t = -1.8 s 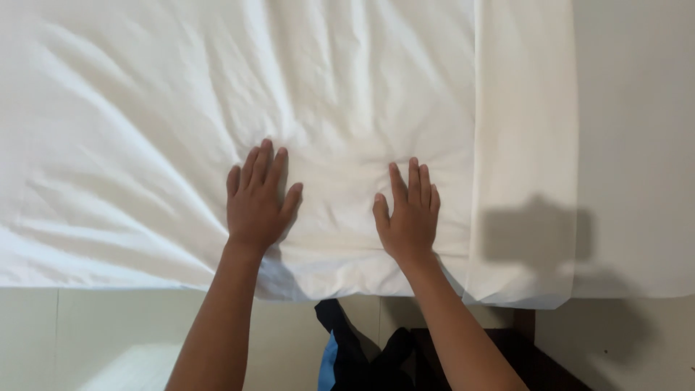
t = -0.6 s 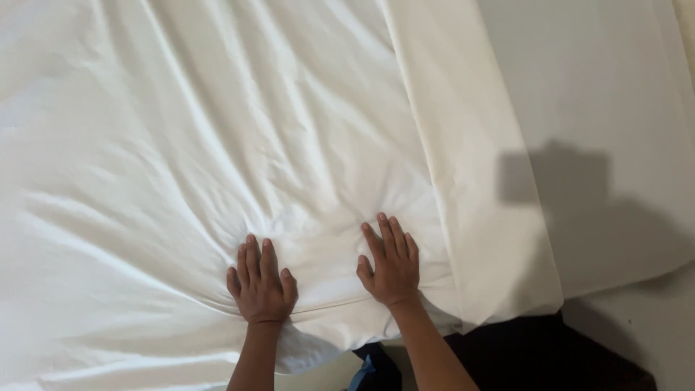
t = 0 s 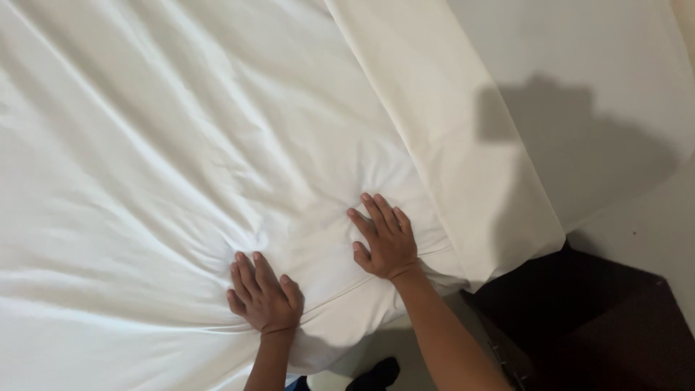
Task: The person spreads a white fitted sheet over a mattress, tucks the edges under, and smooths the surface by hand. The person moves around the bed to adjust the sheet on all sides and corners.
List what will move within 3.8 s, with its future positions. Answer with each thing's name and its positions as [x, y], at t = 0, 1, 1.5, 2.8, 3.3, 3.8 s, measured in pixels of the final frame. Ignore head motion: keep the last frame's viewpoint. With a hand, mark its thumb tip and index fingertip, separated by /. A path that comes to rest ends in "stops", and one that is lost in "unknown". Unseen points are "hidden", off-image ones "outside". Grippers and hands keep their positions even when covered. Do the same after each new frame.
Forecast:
white bed sheet: [250, 174] [173, 174] [197, 130] [89, 293] [82, 291] [66, 292]
left hand: [284, 275]/[255, 254] [329, 224]/[298, 199] [310, 246]/[299, 208] outside outside outside
right hand: [358, 240]/[353, 209] [362, 200]/[371, 164] [338, 242]/[350, 201] outside/[110, 362] outside/[127, 369] outside/[123, 359]

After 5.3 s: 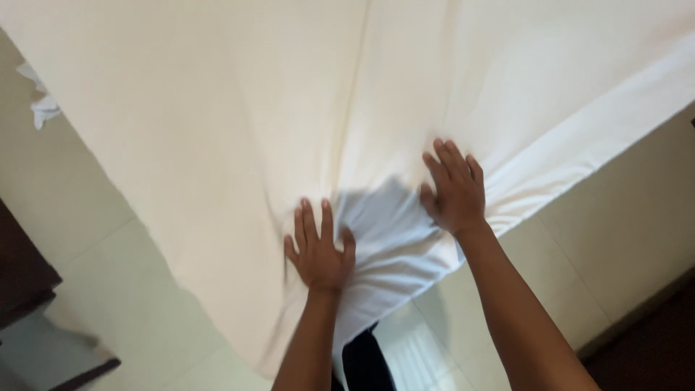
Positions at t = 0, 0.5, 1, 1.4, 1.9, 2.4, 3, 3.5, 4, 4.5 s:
white bed sheet: [347, 130] [362, 159] [346, 163] [330, 162] [342, 143] [350, 138] [326, 152] [319, 158] [312, 131] [291, 146]
left hand: [344, 234]/[324, 204] [354, 286]/[350, 253] [342, 338]/[346, 325] [329, 343]/[334, 341] [331, 340]/[337, 340] [323, 335]/[326, 330] [250, 298]/[254, 304] [250, 332]/[243, 319] [308, 314]/[305, 311] [305, 315]/[307, 310]
right hand: [422, 190]/[425, 160] [376, 294]/[394, 249] [376, 324]/[373, 317] [376, 325]/[374, 324] [373, 326]/[370, 329] [366, 319]/[367, 322] [279, 324]/[283, 312] [281, 333]/[289, 311] [331, 307]/[326, 305] [326, 310]/[325, 303]

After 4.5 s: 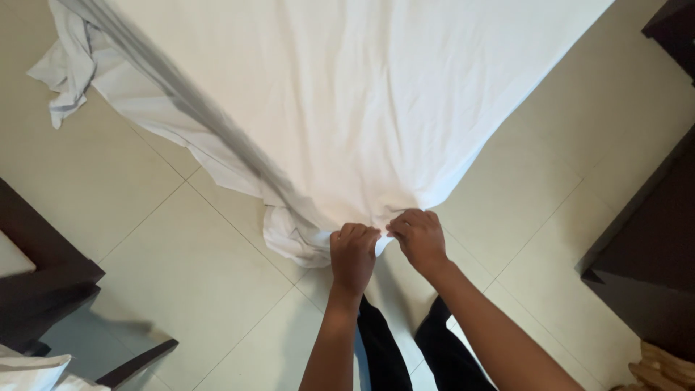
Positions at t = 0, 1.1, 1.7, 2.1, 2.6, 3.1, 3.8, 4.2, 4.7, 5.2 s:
white bed sheet: [342, 92] outside stops
left hand: [376, 237]/[378, 232] [403, 198]/[403, 175] [363, 119]/[369, 40] [74, 159]/outside outside outside outside outside outside outside
right hand: [390, 232]/[389, 226] [417, 199]/[413, 185] [386, 74]/[379, 22] [94, 121]/[49, 65] outside outside outside outside outside outside

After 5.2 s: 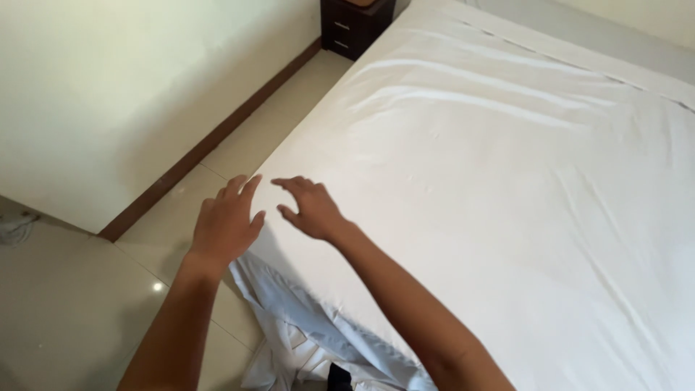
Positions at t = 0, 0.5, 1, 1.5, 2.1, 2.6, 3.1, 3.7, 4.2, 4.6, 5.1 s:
white bed sheet: [494, 185] [494, 185] [494, 185] [494, 185] [406, 236] [393, 233] [411, 243] [421, 259] stops
left hand: [261, 215]/[256, 177] [270, 163]/[275, 129] [274, 151]/[288, 123] [283, 215]/[298, 195] [290, 228]/[294, 209] [289, 241]/[290, 223] [295, 240]/[300, 221] [299, 238]/[307, 220] [300, 243]/[307, 225] stops
right hand: [279, 212]/[273, 182] [278, 160]/[282, 134] [274, 155]/[285, 127] [304, 220]/[321, 202] [345, 238]/[358, 223] [346, 243]/[356, 227] [349, 256]/[365, 241] [350, 263]/[367, 249] [353, 264]/[370, 249] stops

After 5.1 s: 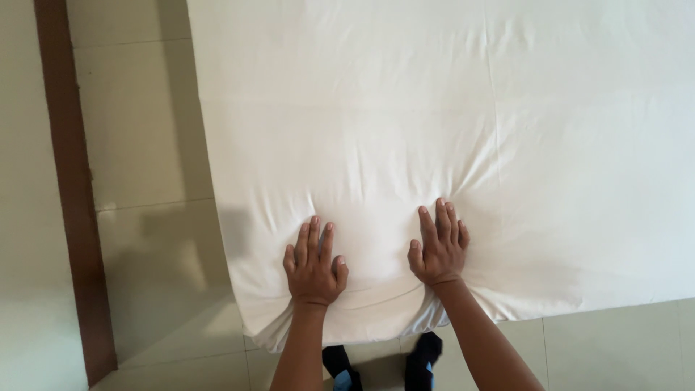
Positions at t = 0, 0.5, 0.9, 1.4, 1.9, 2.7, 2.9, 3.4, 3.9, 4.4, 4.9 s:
white bed sheet: [456, 152] [449, 160] [431, 156] [436, 161] [450, 167] [477, 148] [480, 147] [458, 114] [466, 88] [458, 75] [493, 76]
left hand: [338, 255]/[328, 224] [314, 215]/[303, 183] [374, 282]/[364, 254] [375, 288]/[373, 285] [382, 290]/[380, 290] [378, 286]/[376, 287] [390, 284]/[388, 279] [442, 161]/[432, 124] [455, 181]/[439, 149] [455, 182]/[436, 152] [462, 181]/[446, 149]
right hand: [417, 239]/[423, 207] [394, 198]/[407, 165] [395, 281]/[401, 254] [409, 279]/[410, 278] [415, 277]/[416, 280] [410, 279]/[411, 282] [414, 275]/[415, 275] [507, 179]/[522, 153] [550, 159]/[564, 128] [552, 154]/[563, 123] [555, 164]/[570, 132]

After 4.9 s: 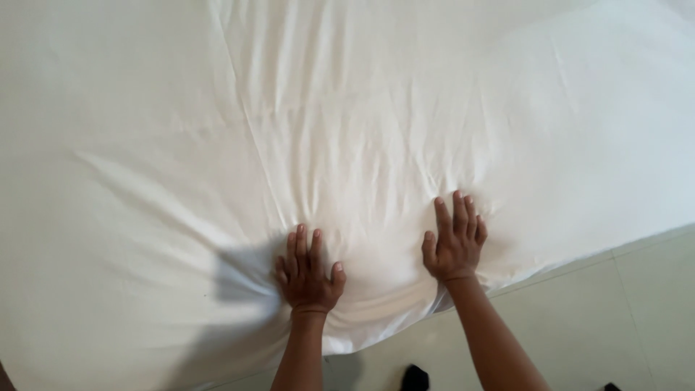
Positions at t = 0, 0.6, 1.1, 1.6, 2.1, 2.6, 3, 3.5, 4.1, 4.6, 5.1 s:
white bed sheet: [347, 157] [375, 165] [362, 175] [365, 182] [395, 187] [392, 185] [377, 179] [383, 161] [396, 159] [419, 150] [430, 138]
left hand: [336, 260]/[316, 230] [343, 263]/[326, 231] [339, 263]/[324, 231] [365, 267]/[345, 239] [415, 298]/[412, 281] [412, 301]/[413, 302] [416, 305]/[417, 304] [409, 292]/[410, 289] [416, 295]/[414, 293] [470, 275]/[473, 251] [479, 235]/[477, 236]
right hand: [430, 231]/[440, 197] [437, 238]/[449, 207] [436, 246]/[451, 216] [424, 252]/[433, 222] [435, 295]/[434, 283] [441, 290]/[438, 290] [440, 283]/[439, 284] [444, 287]/[442, 288] [444, 289]/[444, 289] [501, 263]/[508, 247] [504, 227]/[504, 231]

